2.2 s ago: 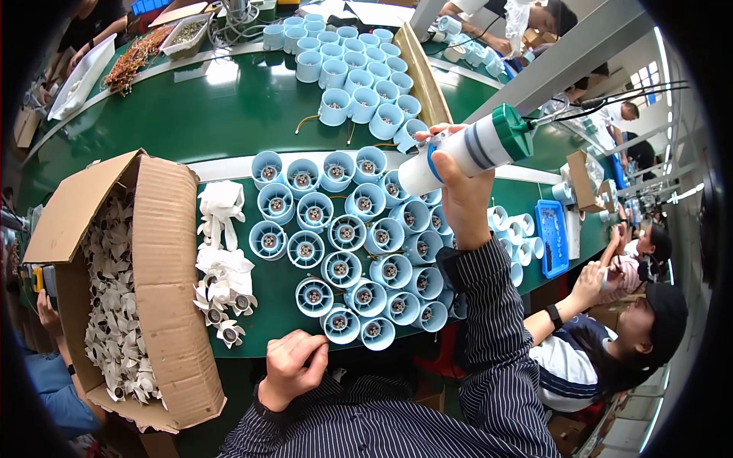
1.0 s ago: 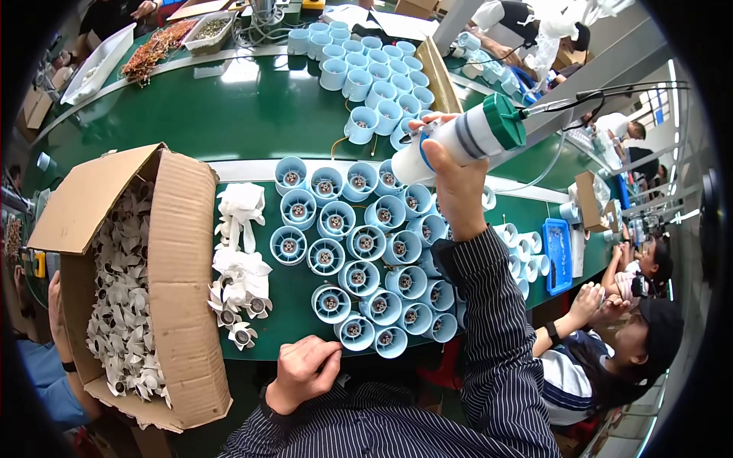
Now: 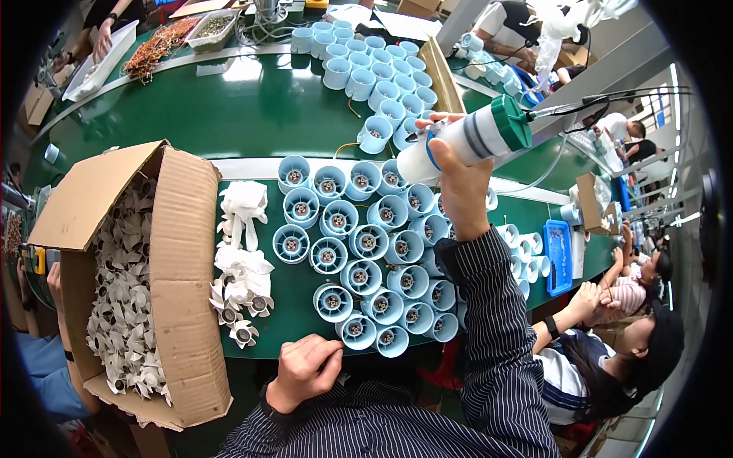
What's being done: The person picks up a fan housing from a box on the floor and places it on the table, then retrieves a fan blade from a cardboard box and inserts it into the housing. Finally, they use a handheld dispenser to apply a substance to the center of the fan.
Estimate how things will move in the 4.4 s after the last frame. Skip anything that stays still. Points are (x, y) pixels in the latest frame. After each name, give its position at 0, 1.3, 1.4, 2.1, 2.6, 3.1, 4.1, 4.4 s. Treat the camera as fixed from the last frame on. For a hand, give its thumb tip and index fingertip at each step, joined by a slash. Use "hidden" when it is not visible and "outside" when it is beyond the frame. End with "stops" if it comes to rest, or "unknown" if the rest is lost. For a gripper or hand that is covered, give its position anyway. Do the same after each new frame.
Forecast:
white dispenser with green cap: (465, 141) (463, 177) (463, 177) (488, 197) (482, 222) (481, 221) (488, 265) (489, 265)
right hand: (429, 141)/(444, 116) (427, 187)/(445, 152) (427, 187)/(444, 152) (457, 205)/(469, 165) (450, 232)/(464, 194) (450, 231)/(464, 193) (461, 281)/(474, 235) (460, 281)/(474, 234)

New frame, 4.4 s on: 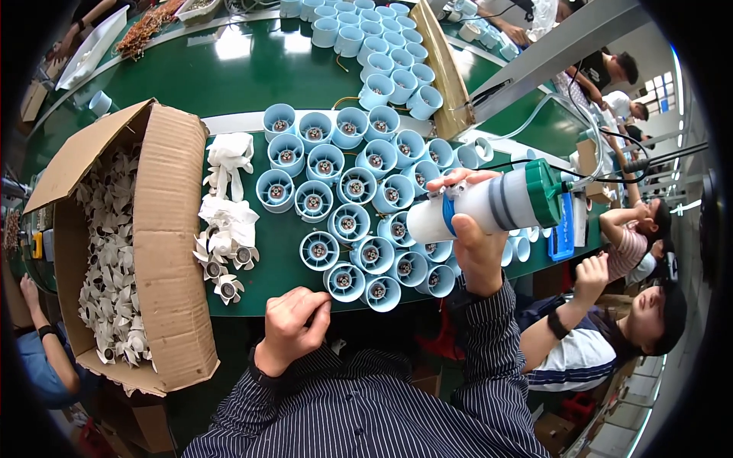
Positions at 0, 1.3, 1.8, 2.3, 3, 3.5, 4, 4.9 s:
white dispenser with green cap: (484, 206) hidden (492, 254) (498, 258) (464, 282) (464, 281) (479, 277) (458, 238)

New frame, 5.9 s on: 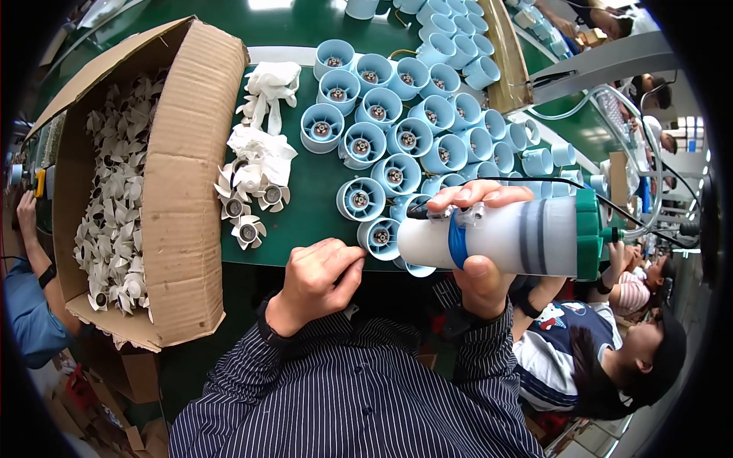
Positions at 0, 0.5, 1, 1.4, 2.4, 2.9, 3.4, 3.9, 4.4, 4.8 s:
white dispenser with green cap: (499, 237) (488, 232) (490, 232) (508, 242) (516, 209) (475, 183) (463, 179) (462, 179) (510, 179) (499, 155)
right hand: (468, 285)/(489, 197) (452, 274)/(475, 193) (455, 272)/(479, 193) (494, 285)/(509, 194) (488, 245)/(497, 159) (431, 211)/(458, 141) (441, 210)/(454, 135) (439, 213)/(455, 135) (496, 201)/(511, 131) (478, 167)/(492, 112)

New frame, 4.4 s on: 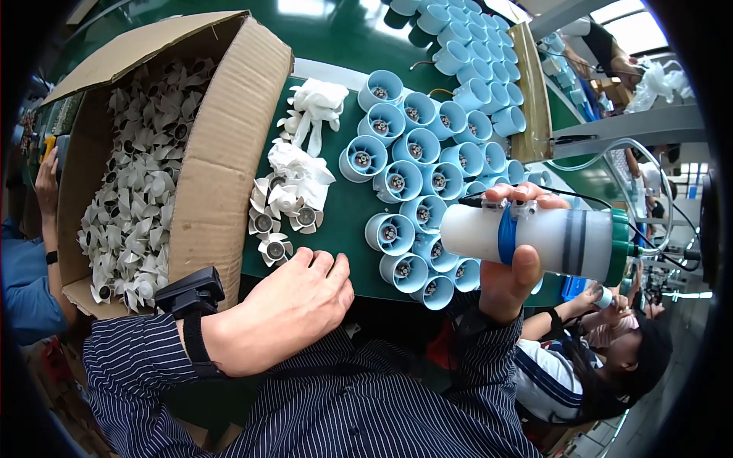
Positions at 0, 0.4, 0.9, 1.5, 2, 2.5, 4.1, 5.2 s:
white dispenser with green cap: (535, 238) (525, 213) (539, 212) (556, 211) (537, 170) hidden (550, 132) hidden
right hand: (522, 257)/(540, 194) (508, 223)/(525, 172) unknown

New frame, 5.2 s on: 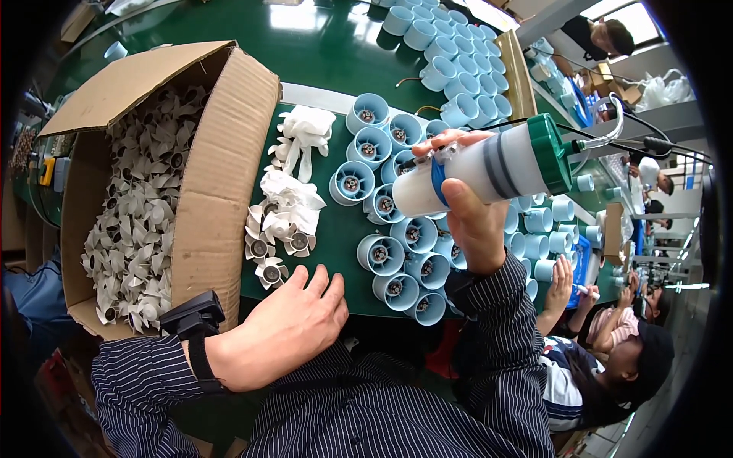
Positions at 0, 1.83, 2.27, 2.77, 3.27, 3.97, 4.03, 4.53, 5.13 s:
white dispenser with green cap: hidden (507, 138) (523, 112) (516, 109) (513, 108) (523, 106) (520, 104) (486, 95) (491, 98)

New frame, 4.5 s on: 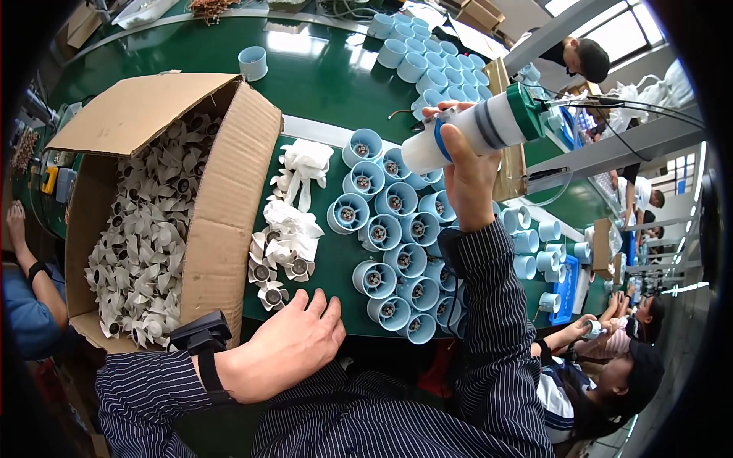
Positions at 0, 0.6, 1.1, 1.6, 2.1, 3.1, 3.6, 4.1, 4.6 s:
white dispenser with green cap: (472, 131) (476, 133) (446, 136) (443, 138) (446, 157) (453, 159) (440, 102) stops
right hand: (443, 128)/(454, 105) (448, 129)/(461, 105) (412, 142)/(424, 110) (408, 144)/(420, 112) (411, 168)/(423, 124) (420, 171)/(433, 122) (411, 102)/(422, 77) (402, 101)/(414, 79) (409, 100)/(420, 77)

